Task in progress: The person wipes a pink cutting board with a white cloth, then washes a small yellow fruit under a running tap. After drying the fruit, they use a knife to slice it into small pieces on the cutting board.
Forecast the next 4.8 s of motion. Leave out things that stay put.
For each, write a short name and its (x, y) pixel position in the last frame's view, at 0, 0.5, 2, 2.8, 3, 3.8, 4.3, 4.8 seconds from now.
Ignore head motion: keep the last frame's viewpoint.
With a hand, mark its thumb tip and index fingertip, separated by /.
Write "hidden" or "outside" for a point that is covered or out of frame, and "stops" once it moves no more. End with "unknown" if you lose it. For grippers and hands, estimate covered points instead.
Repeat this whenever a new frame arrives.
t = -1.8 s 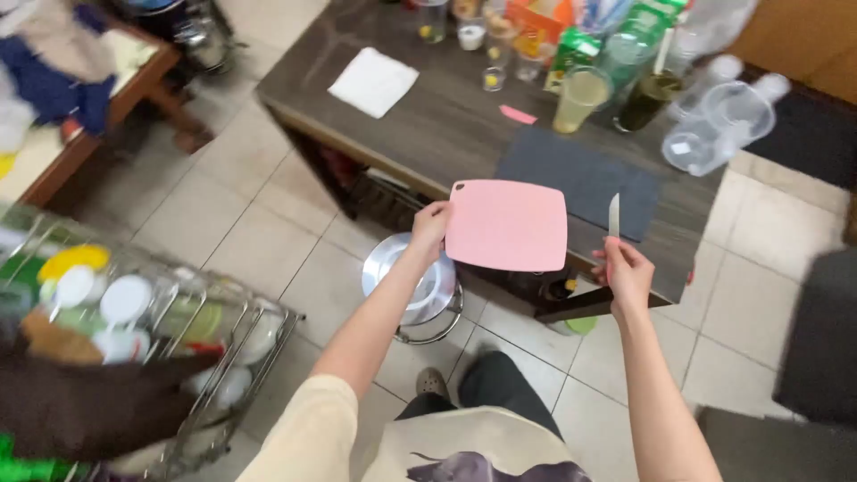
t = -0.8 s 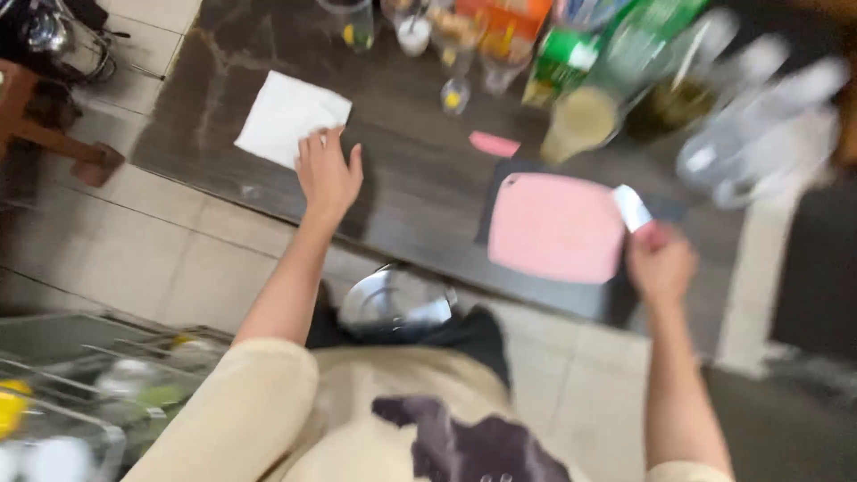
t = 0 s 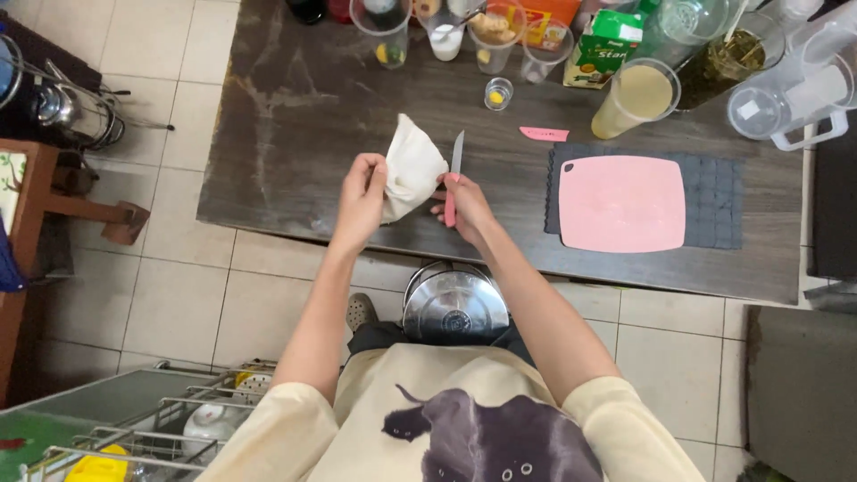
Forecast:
pink-handled knife: (454, 177) (483, 151) (509, 183) (434, 200) (430, 192) (460, 155) (445, 158) (507, 132)
white cloth: (410, 169) (444, 179) (463, 210) (451, 188) (441, 179) (458, 157) (441, 159) (420, 171)
left hand: (376, 165)/(387, 167) (440, 205)/(449, 199) (427, 190)/(460, 195) (442, 182)/(447, 183) (431, 176)/(435, 173) (472, 169)/(473, 164) (440, 148)/(452, 168) (403, 142)/(423, 159)
right hand: (446, 177)/(435, 179) (459, 168)/(448, 159) (501, 179)/(496, 186) (451, 202)/(451, 199) (452, 197)/(447, 204) (468, 178)/(464, 192) (453, 193)/(442, 196) (515, 167)/(508, 171)

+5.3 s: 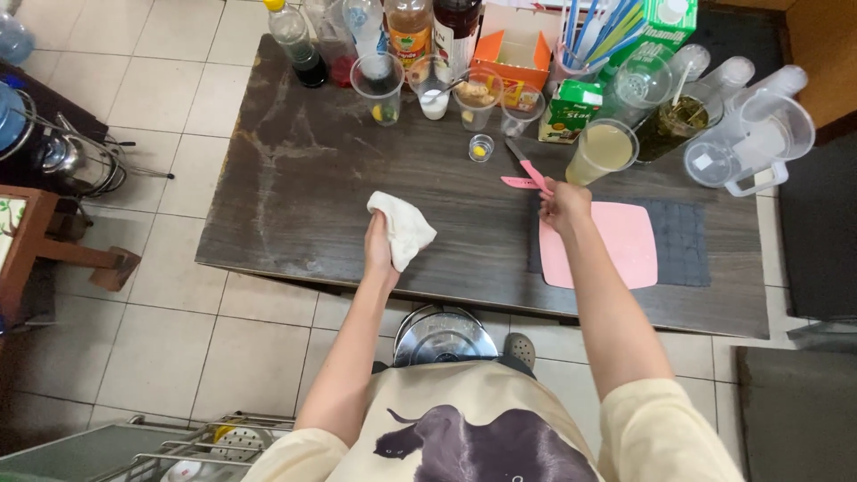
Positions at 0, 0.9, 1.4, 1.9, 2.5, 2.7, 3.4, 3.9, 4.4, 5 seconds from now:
pink cutting board: (599, 244) (602, 244) (455, 228) (422, 219) (440, 225) (448, 211) (473, 213) (502, 208) (476, 231) (477, 202)
pink-handled knife: (526, 165) (539, 182) stops
white cloth: (403, 228) (412, 237) (504, 217) (448, 191) (382, 139) (470, 167) (444, 221) (454, 150) (536, 219) (484, 254)
left hand: (379, 205)/(387, 199) (393, 217)/(413, 215) (531, 245)/(494, 182) (471, 204)/(440, 171) (399, 142)/(389, 146) (466, 193)/(457, 175) (453, 244)/(461, 222) (459, 176)/(458, 140) (527, 234)/(543, 201) (492, 273)/(510, 250)
right hand: (548, 181)/(549, 184) (628, 243)/(655, 234) (509, 212)/(489, 207) (500, 214)/(460, 209) (526, 211)/(469, 206) (535, 214)/(477, 197) (553, 222)/(504, 205) (573, 217)/(516, 196) (575, 231)/(515, 209) (538, 219)/(508, 206)

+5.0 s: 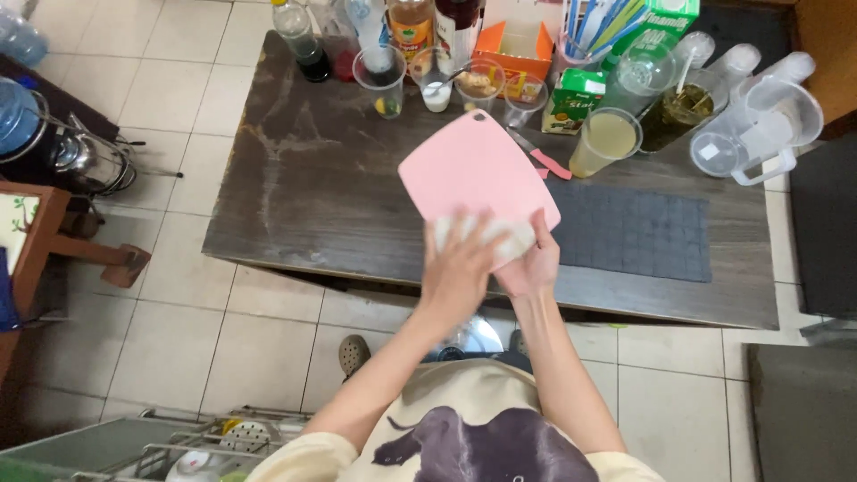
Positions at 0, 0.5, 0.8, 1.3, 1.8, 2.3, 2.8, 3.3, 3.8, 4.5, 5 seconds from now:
pink cutting board: (478, 187) (464, 181) (462, 208) (496, 236) (462, 252) (490, 236) (463, 244) (444, 230) (453, 231) (458, 220) (455, 220)
white cloth: (485, 238) (490, 200) (388, 148) (473, 267) (502, 224) (481, 239) (408, 203) (455, 276) (406, 201) (337, 209) (439, 229)
left hand: (493, 257)/(510, 234) (491, 232)/(502, 201) (391, 179)/(374, 149) (458, 268)/(476, 261) (517, 243)/(516, 218) (507, 253)/(486, 210) (444, 232)/(434, 224) (491, 298)/(491, 253) (424, 185)/(421, 176) (333, 189)/(342, 192) (413, 220)/(417, 209)
right hand: (538, 203)/(508, 191) (519, 191)/(497, 179) (528, 203)/(485, 193) (579, 196)/(518, 190) (545, 211)/(505, 203) (569, 209)/(524, 192) (528, 213)/(501, 212) (499, 210)/(471, 217) (515, 223)/(487, 218) (484, 213)/(509, 195) (451, 213)/(455, 218)

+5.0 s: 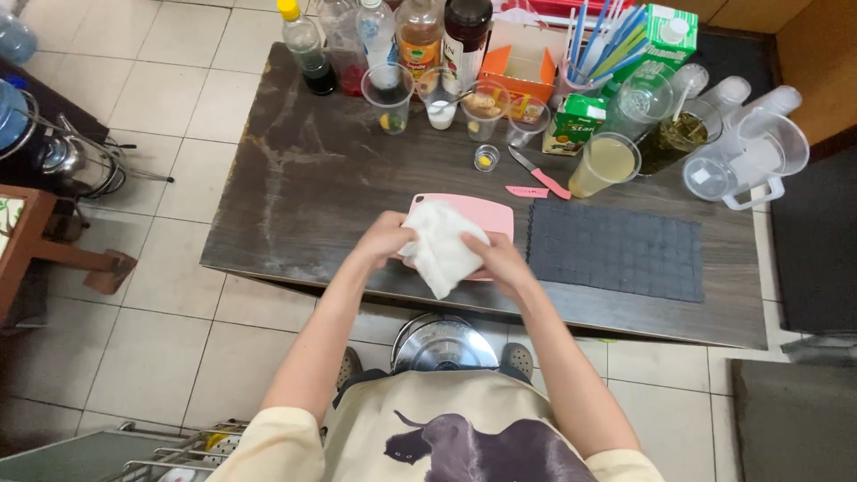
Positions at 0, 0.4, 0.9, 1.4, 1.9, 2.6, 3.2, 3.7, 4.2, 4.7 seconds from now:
white cloth: (442, 246) (436, 234) (340, 200) (340, 200) (340, 200) (340, 200) (340, 200) (340, 200) hidden hidden
small clear cup: (486, 158) (486, 158) (486, 158) (489, 160) (479, 160) (516, 194) (400, 343) outside outside outside
small yellow fruit: (483, 161) (483, 161) (483, 161) (486, 163) (477, 161) (515, 197) (401, 346) outside outside outside
left hand: (417, 238)/(421, 226) (394, 229)/(399, 190) (309, 208)/(294, 191) (391, 212)/(361, 177) (381, 189)/(364, 172) (505, 197)/(500, 176) (392, 425)/(384, 415) outside outside outside
right hand: (457, 233)/(460, 237) (462, 222)/(462, 192) (440, 217)/(438, 200) (465, 182)/(494, 157) (468, 171)/(481, 149) (511, 210)/(510, 176) (411, 364)/(387, 332) outside outside outside

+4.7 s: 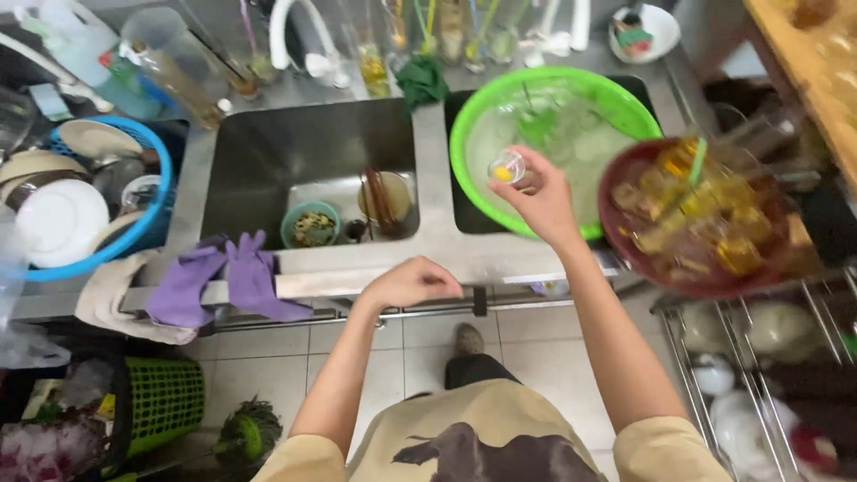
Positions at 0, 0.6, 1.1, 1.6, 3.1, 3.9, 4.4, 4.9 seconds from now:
small clear cup: (506, 169) (400, 131) (324, 94) (292, 91) (292, 78) (297, 84) stops
small yellow fruit: (502, 174) (398, 136) (324, 98) (290, 94) hidden (296, 87) stops
white tap handle: (319, 64) (319, 64) (319, 64) (310, 67) (284, 34) (307, 51) stops
left hand: (452, 292)/(464, 292) (295, 102)/(297, 102) (301, 54)/(307, 68) (319, 67)/(308, 76) (282, 76)/(295, 82) (317, 49)/(318, 51) (314, 54)/(306, 59) (289, 80)/(286, 77)
right hand: (493, 189)/(509, 152) (390, 144)/(398, 119) (312, 103)/(324, 86) (282, 97)/(291, 85) (284, 83)/(295, 69) (288, 91)/(299, 76) (284, 95)/(300, 83) (291, 98)/(299, 83)

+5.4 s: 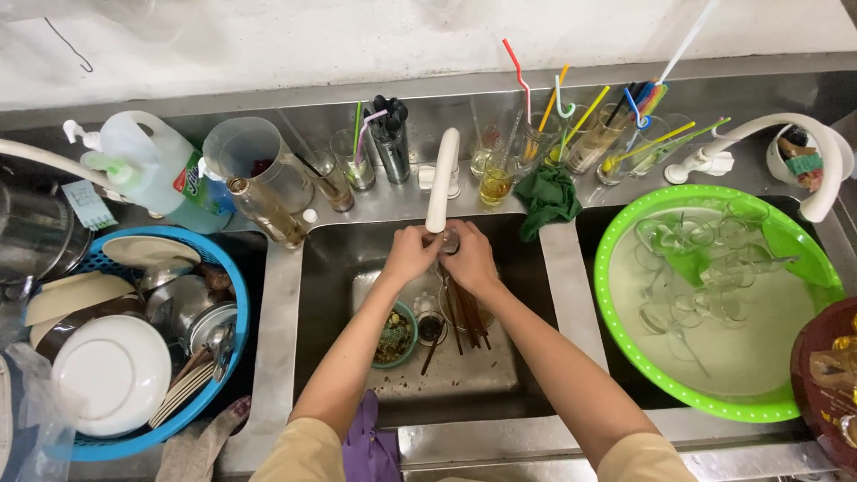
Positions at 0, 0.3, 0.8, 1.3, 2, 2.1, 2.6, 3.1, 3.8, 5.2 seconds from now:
small clear cup: (447, 242) (447, 240) (445, 239) (434, 244) (499, 241) (492, 252) (489, 252) (486, 253) hidden (717, 451)
small yellow fruit: (425, 234) (414, 232) (395, 227) (410, 231) (430, 237) hidden hidden hidden (410, 284) hidden
left hand: (445, 237)/(442, 244) (441, 244)/(447, 237) (404, 231)/(410, 217) (419, 269)/(430, 248) (442, 247)/(439, 226) (431, 240)/(429, 228) (434, 178)/(421, 159) (421, 187)/(418, 164) (421, 304)/(414, 285) (568, 344)/(559, 341)
right hand: (443, 253)/(444, 230) (454, 250)/(447, 226) (433, 250)/(440, 223) (429, 259)/(435, 229) (493, 253)/(497, 231) (482, 241)/(487, 244) (503, 278)/(508, 283) (476, 262)/(484, 258) (552, 289)/(573, 275) (699, 456)/(721, 432)

